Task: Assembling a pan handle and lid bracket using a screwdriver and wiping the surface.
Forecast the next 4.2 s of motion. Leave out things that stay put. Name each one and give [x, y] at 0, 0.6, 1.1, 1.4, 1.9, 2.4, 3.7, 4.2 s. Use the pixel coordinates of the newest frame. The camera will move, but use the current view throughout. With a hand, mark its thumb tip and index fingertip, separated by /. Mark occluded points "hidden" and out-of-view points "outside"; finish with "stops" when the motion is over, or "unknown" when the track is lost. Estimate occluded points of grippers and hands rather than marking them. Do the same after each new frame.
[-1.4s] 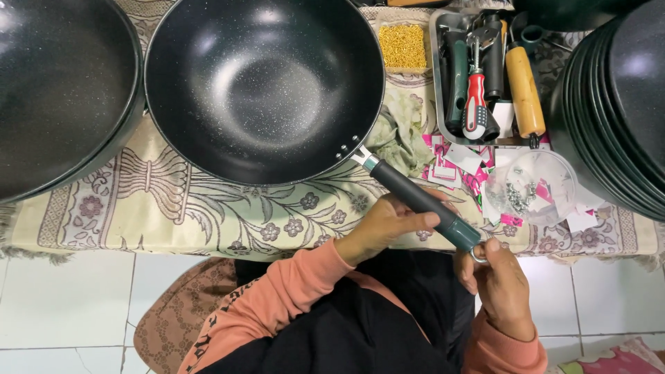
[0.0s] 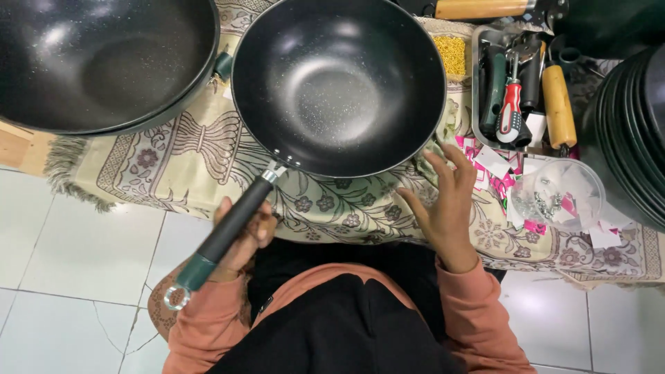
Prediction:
black speckled wok with black and green handle: [339, 87] [347, 98] [311, 117] [281, 151] [292, 150] [356, 157] [359, 153] [338, 142]
pale green wiping cloth: [442, 140] [442, 140] [442, 140] [442, 140] [442, 108] [385, 77] [290, 167] [352, 105]
left hand: [224, 199]/[270, 209] [265, 136]/[240, 118] [193, 153]/[189, 119] [164, 195]/[164, 159] [173, 178]/[181, 144] [243, 145]/[249, 123] [241, 154]/[242, 129] [236, 167]/[196, 146]
right hand: [399, 186]/[426, 149] [382, 183]/[378, 187] [434, 176]/[434, 160] [408, 135]/[431, 95] [440, 118]/[430, 106] [397, 92]/[379, 52] [310, 199]/[274, 170] [390, 134]/[356, 116]

